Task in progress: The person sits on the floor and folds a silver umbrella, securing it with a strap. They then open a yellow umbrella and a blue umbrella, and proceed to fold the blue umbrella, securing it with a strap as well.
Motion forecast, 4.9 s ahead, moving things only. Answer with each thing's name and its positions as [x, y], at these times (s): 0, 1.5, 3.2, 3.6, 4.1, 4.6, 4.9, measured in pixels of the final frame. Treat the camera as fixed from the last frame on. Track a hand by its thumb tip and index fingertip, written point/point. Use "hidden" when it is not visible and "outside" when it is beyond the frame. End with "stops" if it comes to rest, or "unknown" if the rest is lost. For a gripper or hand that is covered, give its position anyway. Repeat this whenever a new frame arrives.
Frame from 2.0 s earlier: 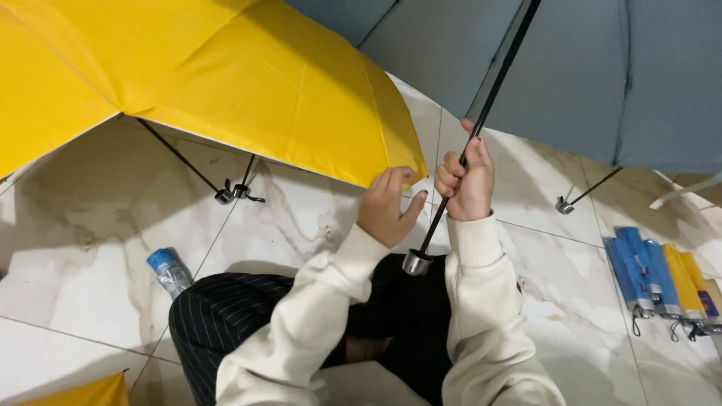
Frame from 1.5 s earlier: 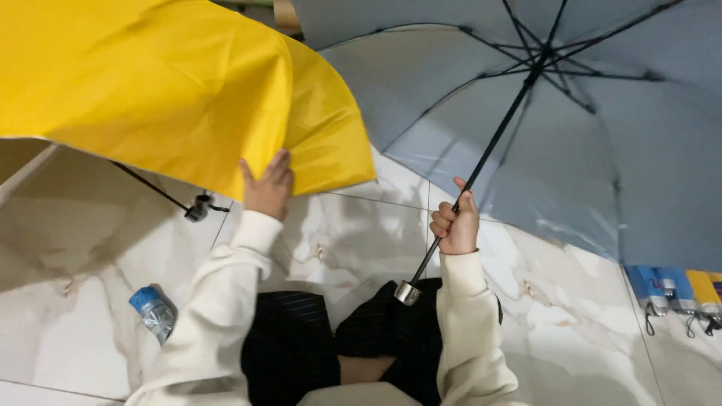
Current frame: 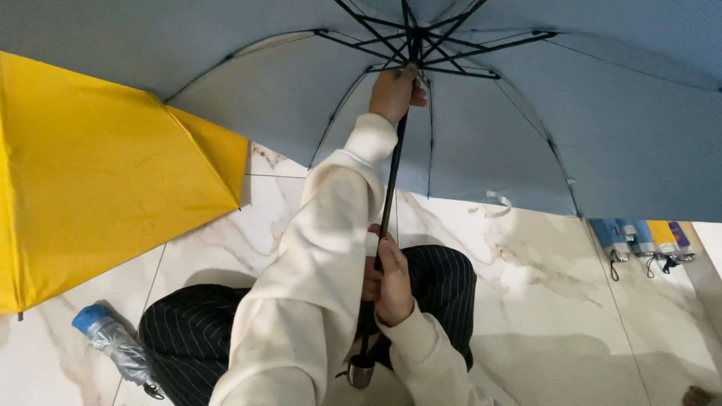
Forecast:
silver-blue folding umbrella: [415, 90] [354, 205] [354, 238] [338, 230] [330, 234] [336, 230] [335, 228]
left hand: [414, 67]/[426, 88] [373, 217]/[369, 194] [366, 228]/[361, 242] [349, 217]/[353, 230] [367, 228]/[361, 243] [358, 244]/[350, 229] [345, 271]/[343, 258]
right hand: [386, 237]/[370, 233] [385, 123]/[378, 158] [365, 86]/[360, 70] [323, 212]/[346, 217] [334, 186]/[341, 171] [368, 194]/[367, 218] [366, 197]/[365, 222]

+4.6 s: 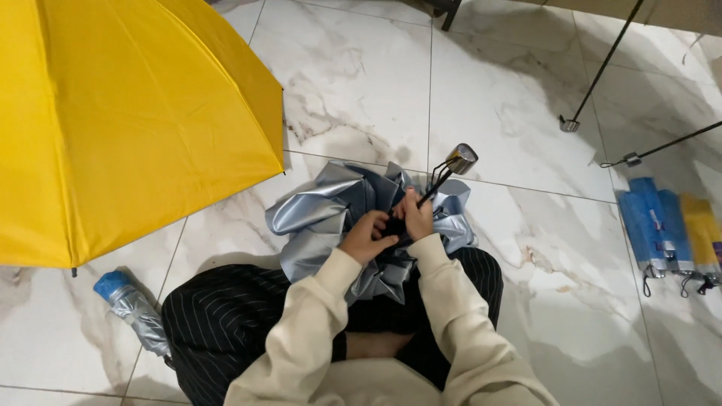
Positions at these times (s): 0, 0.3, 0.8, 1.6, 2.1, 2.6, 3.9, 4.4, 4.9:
silver-blue folding umbrella: [372, 223] [371, 221] [377, 216] [381, 219] [388, 220] [389, 216] [385, 203] stops
left hand: [397, 241]/[387, 223] [379, 268]/[378, 254] [376, 230]/[375, 223] [360, 246]/[354, 206] [346, 264]/[356, 236] [360, 267]/[346, 248] [338, 248]/[336, 240] stops
right hand: [410, 188]/[405, 214] [407, 191]/[403, 217] [385, 209]/[382, 217] [377, 213]/[375, 209] [379, 208]/[373, 207] [387, 204]/[385, 204] [378, 198]/[378, 199] stops

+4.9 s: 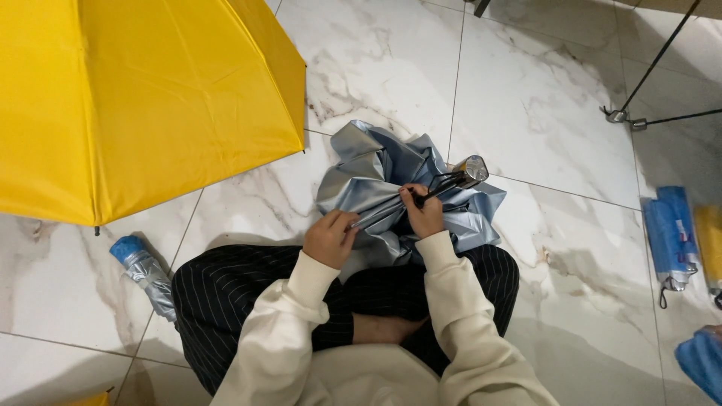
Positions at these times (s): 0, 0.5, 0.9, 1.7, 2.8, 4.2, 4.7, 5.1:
silver-blue folding umbrella: [406, 192] [399, 190] [375, 187] [390, 188] [400, 182] [385, 181] stops
left hand: [356, 227]/[357, 222] [397, 250]/[400, 232] [415, 242]/[415, 238] [351, 217]/[340, 229] [385, 252]/[391, 220] [342, 209]/[341, 207] [352, 217]/[350, 210] [365, 220]/[364, 217]
right hand: [403, 187]/[401, 188] [396, 181]/[395, 182] [395, 197]/[402, 195] [410, 187]/[418, 191] [395, 189]/[397, 189] [408, 184]/[415, 188] [406, 186]/[412, 189] [402, 187]/[408, 191]

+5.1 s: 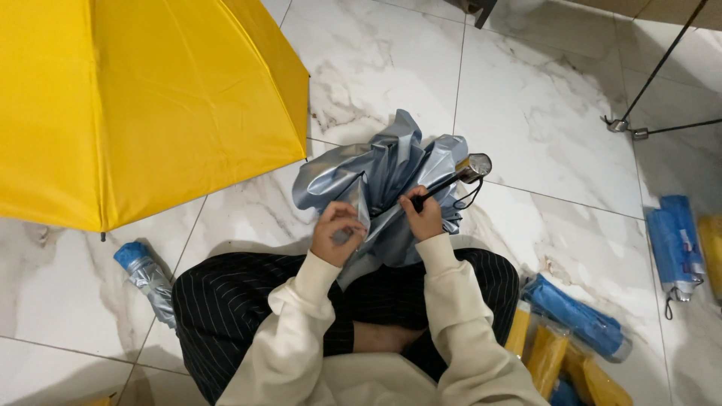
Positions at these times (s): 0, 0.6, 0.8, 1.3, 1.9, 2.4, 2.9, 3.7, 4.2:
left hand: [365, 227]/[363, 224] [391, 248]/[379, 194] [387, 259]/[386, 202] [399, 261]/[401, 220] [379, 226]/[383, 206] [353, 217]/[344, 218] [345, 230]/[345, 221] [338, 221]/[337, 209] [335, 219]/[336, 213]
right hand: [402, 195]/[408, 198] [383, 202]/[383, 193] [392, 197]/[392, 194] [390, 203]/[390, 194] [397, 202]/[396, 203] stops

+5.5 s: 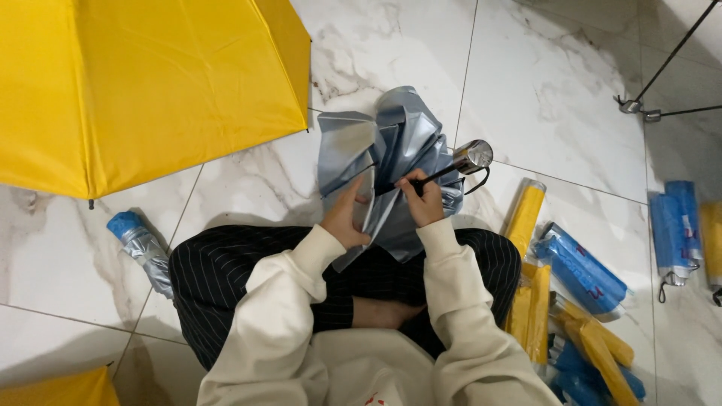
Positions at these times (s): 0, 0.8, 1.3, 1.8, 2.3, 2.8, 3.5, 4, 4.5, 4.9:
silver-blue folding umbrella: [389, 171] [390, 166] [374, 162] [378, 166] [376, 171] [372, 174] [373, 173] [386, 174] [379, 172] [379, 172]
left hand: [369, 239]/[361, 177] [378, 241]/[374, 202] [405, 237]/[402, 225] [355, 194]/[359, 177] [343, 182]/[330, 178] [344, 207]/[337, 191] [344, 201]/[330, 152] [405, 242]/[392, 184] [416, 248]/[401, 211] [374, 196]/[384, 174]
right hand: [401, 177]/[401, 182] [400, 169]/[399, 172] [378, 186]/[378, 186] [398, 182]/[398, 184] [391, 189]/[390, 191] [396, 185]/[395, 187] [389, 190]/[387, 192] [397, 169]/[400, 171] [386, 181]/[386, 180] [394, 178]/[396, 175]

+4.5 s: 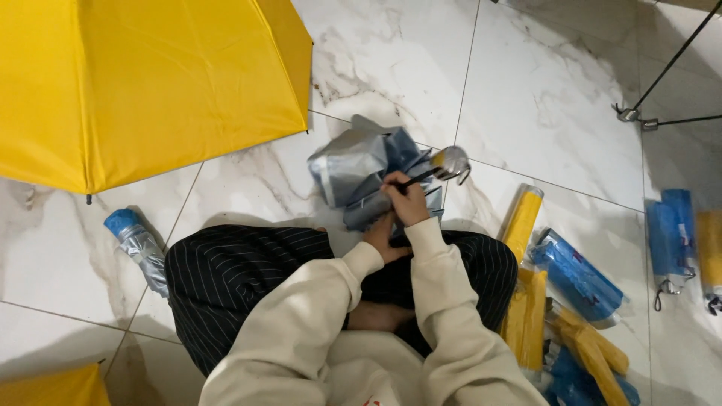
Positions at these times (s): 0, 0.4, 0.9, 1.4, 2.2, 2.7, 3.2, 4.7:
silver-blue folding umbrella: [378, 175] [377, 175] [375, 176] [367, 181] [371, 187] [389, 181] [390, 185] [388, 192]
left hand: [413, 251]/[399, 214] [372, 199]/[382, 177] [343, 182]/[334, 183] [367, 227]/[356, 177] [402, 246]/[386, 205] [364, 239]/[354, 221] [376, 239]/[370, 205] [405, 264]/[405, 256]
right hand: [384, 184]/[384, 182] [393, 181]/[394, 178] [397, 181]/[398, 182] [383, 181]/[383, 184] [382, 175]/[380, 174] [415, 169]/[418, 174] [421, 167]/[427, 170] [388, 171]/[394, 175]

